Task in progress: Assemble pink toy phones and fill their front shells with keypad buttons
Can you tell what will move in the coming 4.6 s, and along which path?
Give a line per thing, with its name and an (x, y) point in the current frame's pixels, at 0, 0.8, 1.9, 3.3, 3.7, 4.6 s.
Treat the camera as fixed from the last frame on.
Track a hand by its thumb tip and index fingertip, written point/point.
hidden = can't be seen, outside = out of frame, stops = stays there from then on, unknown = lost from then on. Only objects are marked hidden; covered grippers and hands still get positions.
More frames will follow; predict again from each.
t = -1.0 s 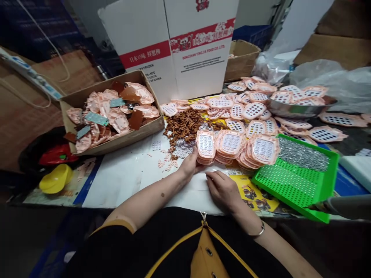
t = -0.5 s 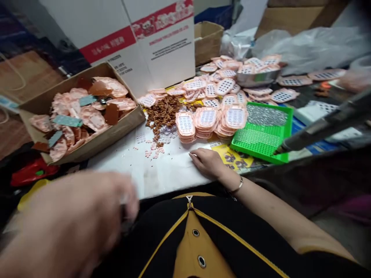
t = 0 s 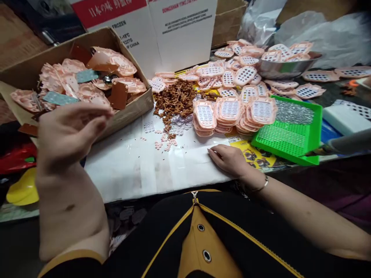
pink phone back shell: (116, 60) (115, 61) outside (48, 120) (142, 126) (171, 150)
green and brown circuit board: (101, 63) hidden hidden (113, 145) hidden hidden
pink phone back shell: (131, 85) (131, 85) (129, 104) (137, 161) hidden hidden
brown circuit board with speaker: (119, 95) hidden (111, 78) (140, 145) stops
left hand: (107, 110)/(104, 104) (121, 82)/(123, 74) (58, 25)/outside (53, 142)/(61, 99) (169, 151)/(138, 112) unknown
right hand: (210, 150)/(213, 155) (206, 152)/(209, 155) (197, 156)/(197, 160) (146, 166)/(137, 160) (164, 168)/(162, 125) (203, 144)/(183, 129)

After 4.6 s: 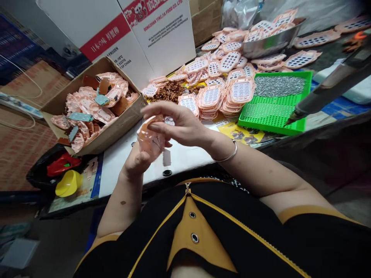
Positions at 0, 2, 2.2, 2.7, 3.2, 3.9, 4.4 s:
pink phone back shell: (151, 137) (154, 139) (143, 134) (130, 127) (150, 132) (162, 144) (170, 151)
green and brown circuit board: hidden (161, 179) (152, 174) (150, 159) (166, 154) (182, 162) (194, 169)
small round black speaker: hidden (169, 172) (163, 162) (160, 152) (176, 130) (181, 131) (172, 140)
right hand: (152, 123)/(144, 117) (165, 111)/(155, 130) (166, 130)/(162, 146) (160, 160)/(160, 147) (178, 134)/(165, 134) (178, 138)/(160, 142) (177, 144)/(168, 140)

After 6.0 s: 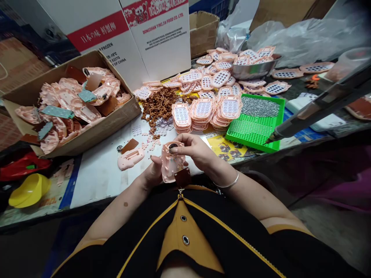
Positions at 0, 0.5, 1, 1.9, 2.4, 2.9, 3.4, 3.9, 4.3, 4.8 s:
pink phone back shell: (173, 161) (167, 161) (160, 162) (169, 167) (171, 168) (173, 169) (173, 169) (172, 170) (173, 172) (175, 173)
green and brown circuit board: (183, 178) (180, 173) (175, 149) (168, 140) (169, 142) (169, 143) (166, 144) (174, 145) (170, 149) (169, 156)
small round black speaker: (173, 147) (165, 147) (157, 151) (166, 155) (167, 156) (168, 157) hidden hidden hidden hidden
left hand: (152, 156)/(180, 147) (172, 152)/(173, 146) (162, 153)/(162, 149) (173, 164)/(175, 154) (173, 161)/(175, 154) (174, 160)/(176, 155) (177, 154)/(175, 159) (174, 157)/(176, 158) (173, 159)/(175, 156) (174, 164)/(173, 158)
right hand: (169, 150)/(174, 147) (165, 152)/(167, 145) (182, 162)/(174, 144) (168, 136)/(178, 145) (168, 140)/(173, 146) (168, 140)/(174, 148) (164, 144)/(166, 145) (172, 147)/(173, 136) (172, 152)/(170, 145) (163, 157)/(162, 157)

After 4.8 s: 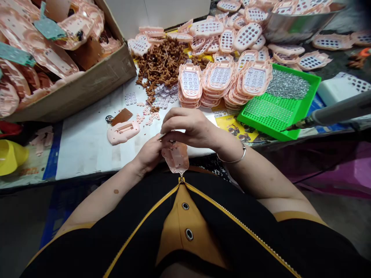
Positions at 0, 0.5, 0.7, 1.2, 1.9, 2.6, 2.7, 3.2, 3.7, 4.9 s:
pink phone back shell: (175, 154) (175, 154) (173, 153) (174, 153) (174, 154) (171, 148) (171, 147) (168, 147) stops
green and brown circuit board: (173, 135) (176, 132) (184, 124) (182, 127) (184, 132) (172, 146) (172, 146) (169, 146) stops
small round black speaker: hidden hidden (169, 139) (169, 139) (168, 140) hidden hidden hidden (163, 132) (163, 134)
left hand: (175, 144)/(174, 137) (177, 143)/(178, 140) (176, 143)/(177, 140) (173, 153)/(177, 141) (175, 146)/(177, 140) (176, 143)/(176, 136) (176, 142)/(176, 135) (171, 142)/(172, 134) (171, 139)/(171, 133) (164, 142)/(168, 136)
right hand: (164, 135)/(163, 135) (181, 132)/(180, 133) (183, 127)/(182, 124) (177, 129)/(176, 127) (182, 133)/(181, 131) (179, 162)/(173, 154) (179, 162)/(172, 155) (176, 162)/(172, 152) (176, 157)/(169, 153) (171, 159)/(167, 152)

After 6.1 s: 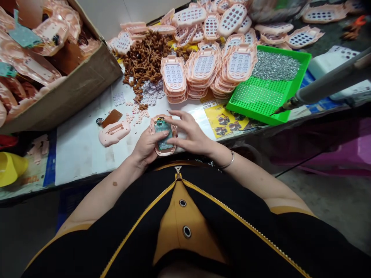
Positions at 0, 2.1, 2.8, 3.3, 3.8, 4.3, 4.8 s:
pink phone back shell: (163, 135) (233, 123) (232, 121) (232, 120) (231, 121) (231, 122) (236, 117)
green and brown circuit board: (163, 134) (233, 124) (233, 122) (232, 121) (232, 121) (231, 122) (235, 120)
small round black speaker: (161, 122) (239, 111) (239, 110) (238, 109) (237, 109) (238, 109) hidden
grey electric screwdriver: (330, 83) outside outside outside outside outside outside
left hand: (172, 132)/(169, 121) (249, 124)/(242, 122) (250, 120)/(241, 122) (248, 120)/(241, 117) (249, 119)/(242, 115) (246, 121)/(242, 116) (237, 122)/(242, 112)
right hand: (167, 142)/(163, 119) (354, 38)/(343, 31) (303, 48)/(290, 50) (341, 42)/(299, 28) unknown

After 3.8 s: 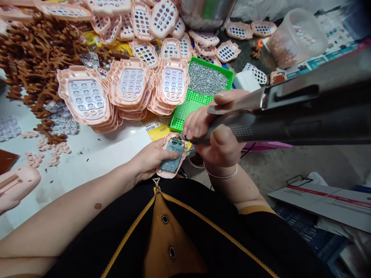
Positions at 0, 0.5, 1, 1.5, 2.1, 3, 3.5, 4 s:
pink phone back shell: (172, 155) (171, 156) (175, 152) (187, 171) (170, 166) stops
green and brown circuit board: (172, 156) (172, 157) (175, 155) (173, 161) (170, 168) (169, 166) stops
small round black speaker: (176, 141) (177, 141) hidden hidden (176, 151) (173, 149) stops
grey electric screwdriver: (285, 111) (285, 113) hidden hidden hidden (315, 103) (324, 108) hidden
left hand: (186, 155)/(182, 145) (184, 156)/(182, 147) (176, 159)/(181, 144) (172, 178)/(196, 159) (184, 171)/(184, 164) (181, 166)/(181, 162) stops

